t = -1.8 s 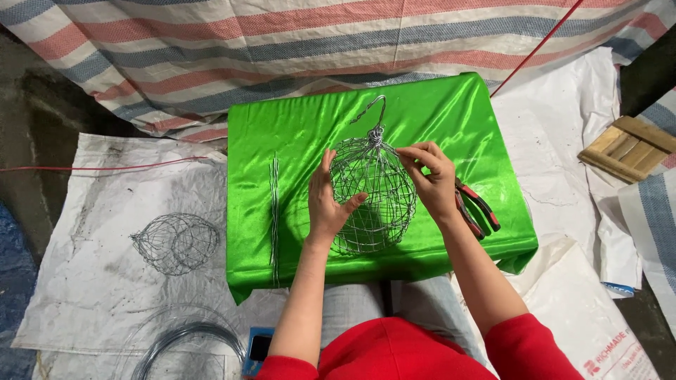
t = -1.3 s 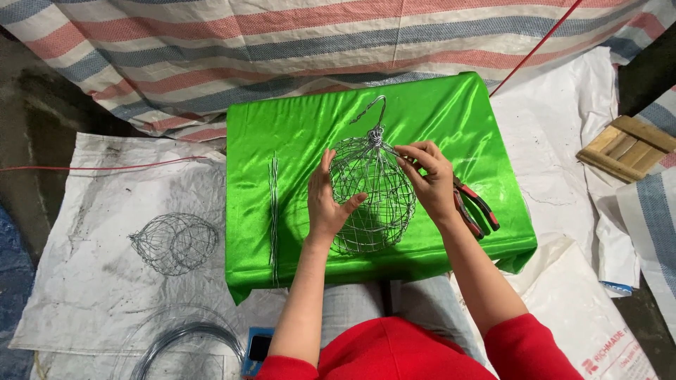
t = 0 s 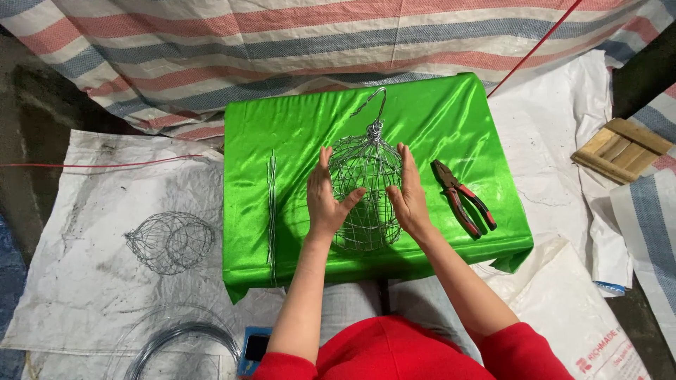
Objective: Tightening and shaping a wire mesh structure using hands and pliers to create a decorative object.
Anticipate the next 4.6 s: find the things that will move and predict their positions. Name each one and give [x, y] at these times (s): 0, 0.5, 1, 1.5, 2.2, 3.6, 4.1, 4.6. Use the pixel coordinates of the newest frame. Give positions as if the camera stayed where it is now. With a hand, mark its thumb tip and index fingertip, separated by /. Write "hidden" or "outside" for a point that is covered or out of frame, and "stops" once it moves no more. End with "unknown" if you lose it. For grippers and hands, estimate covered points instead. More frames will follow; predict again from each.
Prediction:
teardrop wire mesh cage with hook: [367, 190] [367, 190] [367, 191] [367, 190] [346, 178] [336, 172] [342, 172] [345, 170]
left hand: [367, 189]/[324, 146] [369, 190]/[321, 146] [371, 206]/[320, 155] [365, 212]/[317, 164] [321, 213]/[272, 168] [306, 167]/[340, 145] [313, 166]/[347, 147] [319, 166]/[354, 147]
right hand: [386, 186]/[403, 145] [388, 198]/[403, 154] [385, 204]/[403, 158] [397, 196]/[410, 159] [417, 178]/[378, 177] [405, 201]/[407, 182] [396, 166]/[396, 148] [401, 163]/[400, 145]

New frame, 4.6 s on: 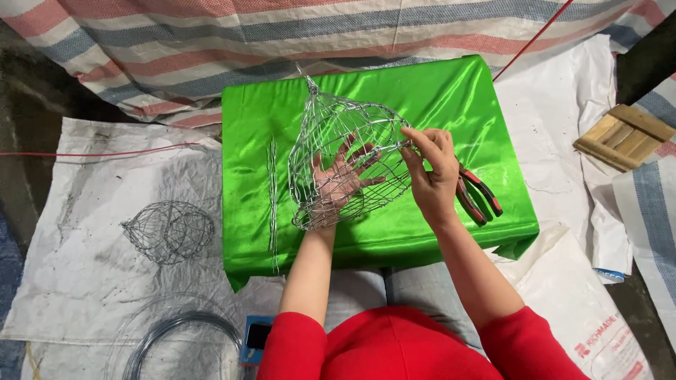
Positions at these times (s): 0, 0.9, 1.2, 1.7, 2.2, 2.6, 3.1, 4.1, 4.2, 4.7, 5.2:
teardrop wire mesh cage with hook: [343, 156] [351, 158] [354, 158] [352, 158] [349, 155] [350, 155] [350, 156] [352, 151] [351, 150] [344, 145] [357, 156]
left hand: [317, 153]/[352, 133] [319, 151]/[356, 134] [321, 151]/[357, 133] [320, 151]/[356, 135] [318, 152]/[352, 134] [318, 136]/[359, 134] [316, 148]/[352, 134] [317, 149]/[347, 132] [316, 149]/[346, 131] [288, 157]/[292, 126] [363, 182]/[310, 143]
right hand: [402, 148]/[401, 129] [376, 207]/[375, 198] [360, 212]/[359, 195] [359, 210]/[357, 192] [359, 227]/[353, 210] [359, 221]/[365, 192] [363, 218]/[369, 187] [362, 215]/[378, 181] [363, 218]/[373, 188] [392, 212]/[393, 190] [420, 190]/[424, 167]

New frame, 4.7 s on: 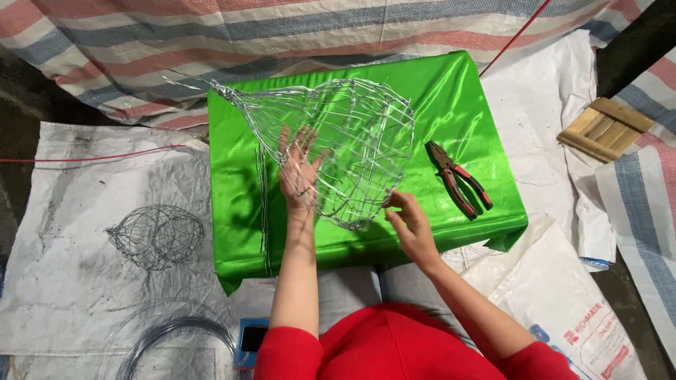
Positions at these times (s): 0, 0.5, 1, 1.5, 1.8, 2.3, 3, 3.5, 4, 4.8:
teardrop wire mesh cage with hook: [338, 146] [352, 157] [354, 163] [357, 165] [356, 163] [356, 158] stops
left hand: [282, 159]/[284, 127] [359, 183]/[304, 144] [372, 185]/[312, 161] [345, 168]/[320, 154] [339, 165]/[321, 155] [373, 197]/[316, 163] stops
right hand: [389, 211]/[389, 189] [415, 189]/[419, 166] [391, 197]/[407, 165] [378, 205]/[410, 162] [378, 205]/[410, 162] [373, 205]/[412, 161] [375, 205]/[410, 159] [376, 214]/[408, 165] [378, 212]/[405, 166] [377, 208]/[398, 181]

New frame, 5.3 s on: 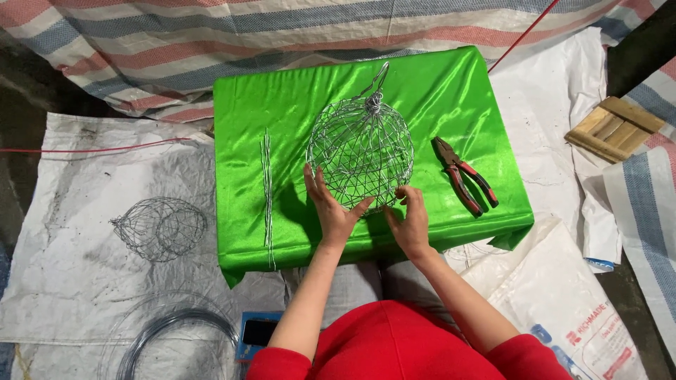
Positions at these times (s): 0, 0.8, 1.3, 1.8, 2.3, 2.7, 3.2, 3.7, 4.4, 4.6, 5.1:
teardrop wire mesh cage with hook: [360, 154] [360, 154] [357, 152] [359, 150] [370, 145] [371, 151] [381, 155] [367, 164] [370, 157] [373, 153] [366, 164]
left hand: [377, 198]/[320, 165] [376, 197]/[318, 163] [375, 198]/[318, 164] [376, 200]/[318, 163] [367, 199]/[320, 164] [332, 183]/[312, 145] [328, 144]/[329, 126] [329, 117]/[334, 101] [355, 187]/[315, 160] [355, 190]/[315, 157] [348, 177]/[318, 136]
right hand: [384, 205]/[398, 185] [382, 205]/[401, 185] [382, 205]/[394, 199] [383, 206]/[395, 198] [395, 204]/[408, 194] [438, 179]/[469, 147] [420, 185]/[446, 152] [388, 217]/[421, 180] [390, 214]/[407, 186] [390, 214]/[408, 184] [361, 244]/[375, 211]

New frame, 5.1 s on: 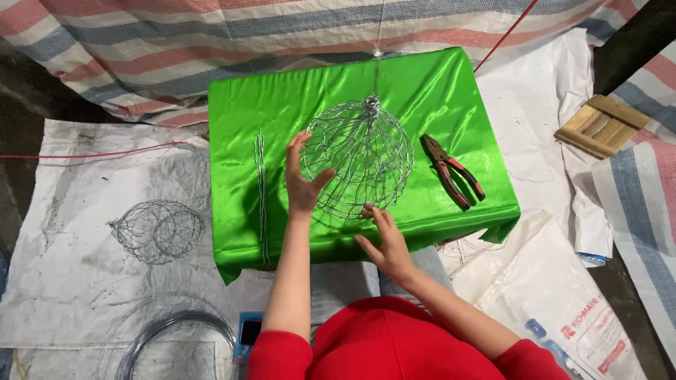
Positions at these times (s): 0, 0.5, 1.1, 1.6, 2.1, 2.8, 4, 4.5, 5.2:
left hand: [340, 170]/[310, 133] [329, 162]/[305, 132] [381, 190]/[342, 150] [365, 184]/[318, 154] [367, 182]/[323, 150] [356, 171]/[319, 129] [345, 154]/[329, 128] [325, 129]/[324, 130] [334, 140]/[331, 133]
right hand: [353, 237]/[367, 205] [363, 230]/[366, 203] [381, 189]/[399, 161] [383, 181]/[382, 162] [378, 199]/[378, 180] [366, 204]/[376, 172] [369, 158]/[388, 117] [371, 158]/[387, 118] [367, 160]/[382, 123]

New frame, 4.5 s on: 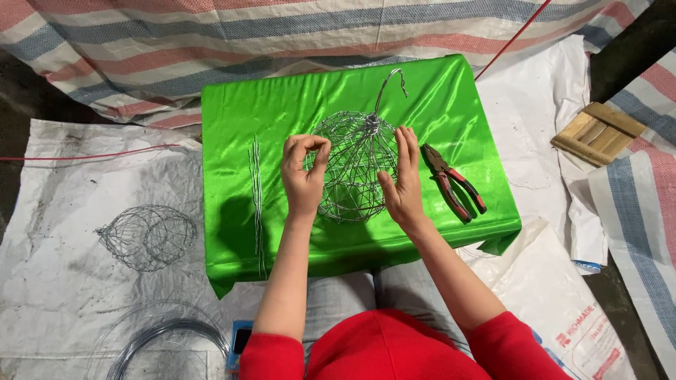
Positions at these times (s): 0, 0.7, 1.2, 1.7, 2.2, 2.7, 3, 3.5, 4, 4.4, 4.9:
left hand: [330, 142]/[329, 142] [338, 151]/[336, 145] [346, 148]/[346, 146] [344, 143]/[343, 146] [347, 138]/[345, 145] [347, 138]/[345, 138] [349, 137]/[346, 130] [344, 132]/[346, 129] [354, 131]/[354, 126] [356, 131]/[353, 130] [349, 145]/[348, 126]
right hand: [377, 172]/[395, 130] [373, 174]/[390, 136] [374, 173]/[389, 136] [369, 175]/[388, 136] [363, 180]/[387, 136] [369, 178]/[388, 138] stops

